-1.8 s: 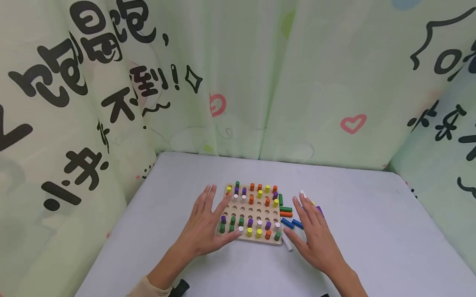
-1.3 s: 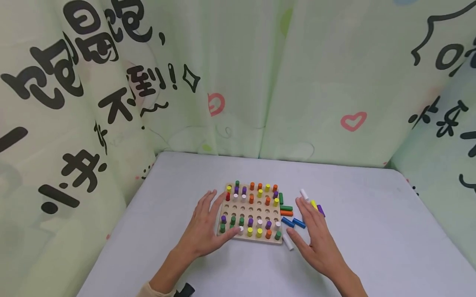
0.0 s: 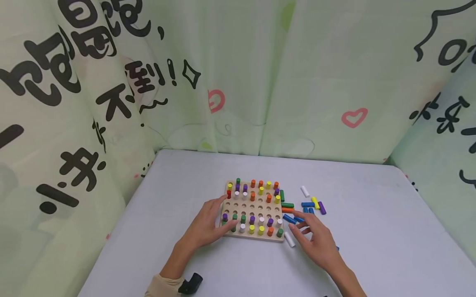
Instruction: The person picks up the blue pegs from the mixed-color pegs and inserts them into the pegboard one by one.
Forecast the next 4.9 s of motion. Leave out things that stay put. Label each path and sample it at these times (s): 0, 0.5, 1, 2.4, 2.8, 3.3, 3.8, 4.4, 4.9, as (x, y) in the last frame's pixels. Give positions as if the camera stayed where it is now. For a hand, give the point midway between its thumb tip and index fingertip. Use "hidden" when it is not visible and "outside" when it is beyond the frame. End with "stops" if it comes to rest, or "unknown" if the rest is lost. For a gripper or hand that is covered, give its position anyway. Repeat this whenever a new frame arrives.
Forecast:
blue cylindrical peg: (289, 219) (289, 219) (289, 219) (289, 218) (289, 213) (282, 208) (272, 205) (253, 204) (245, 203)
left hand: (238, 208) (237, 213) (236, 219) (234, 223) unknown
right hand: (295, 217) (295, 219) (296, 220) (296, 219) (296, 212) (289, 209) (278, 206) (260, 206) (252, 205)

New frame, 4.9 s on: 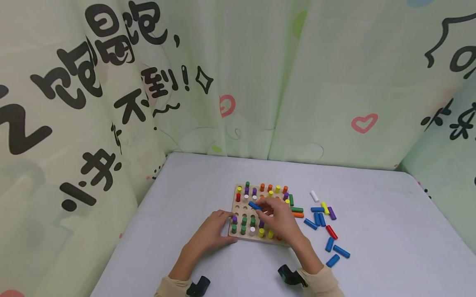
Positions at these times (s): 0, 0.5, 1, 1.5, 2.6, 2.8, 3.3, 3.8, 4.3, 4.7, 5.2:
blue cylindrical peg: (254, 205) (250, 205) (247, 205) (243, 207) (237, 203) stops
right hand: (262, 207) (258, 207) (255, 206) (251, 206) (245, 200) (246, 201) (248, 204) (259, 210) (272, 217) (274, 221) (283, 223)

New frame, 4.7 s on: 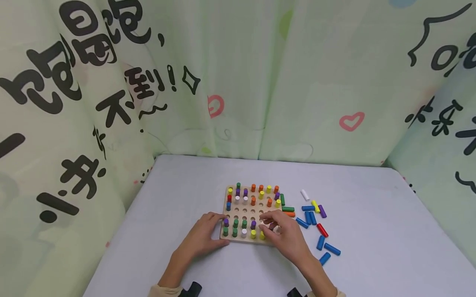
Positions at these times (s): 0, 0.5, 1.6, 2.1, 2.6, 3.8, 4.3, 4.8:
blue cylindrical peg: (302, 223) (302, 223) (302, 223) (302, 223) (302, 222) (301, 223) (298, 220) (293, 218)
right hand: (266, 221) (274, 223) (297, 221) (302, 221) (305, 221) (304, 221) (302, 219) (297, 216)

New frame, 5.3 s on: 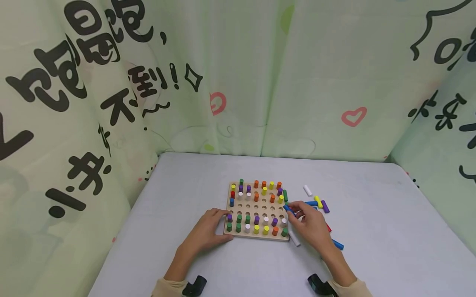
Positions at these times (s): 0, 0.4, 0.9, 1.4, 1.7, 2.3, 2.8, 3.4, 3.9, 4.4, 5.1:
blue cylindrical peg: (289, 210) (284, 208) (278, 206) (270, 204) (266, 204) (259, 205) (251, 206) (246, 204) (245, 204) (243, 203) (240, 203)
right hand: (292, 208) (288, 207) (281, 205) (274, 204) (271, 204) (263, 205) (256, 206) (251, 204) stops

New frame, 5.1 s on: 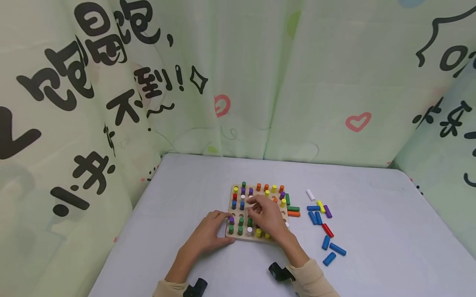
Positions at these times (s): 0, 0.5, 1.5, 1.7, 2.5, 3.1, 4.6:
right hand: (253, 204) (263, 206) (288, 206) (292, 206) (304, 210) (309, 213) (316, 218)

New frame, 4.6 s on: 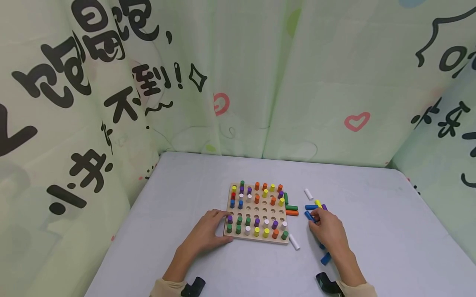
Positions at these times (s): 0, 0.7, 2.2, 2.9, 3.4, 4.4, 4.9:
blue cylindrical peg: (309, 216) (309, 214) (282, 205) (266, 207) (259, 207) (252, 208) (250, 205)
right hand: (314, 218) (314, 215) (288, 207) (272, 209) (265, 208) (259, 207) (257, 202)

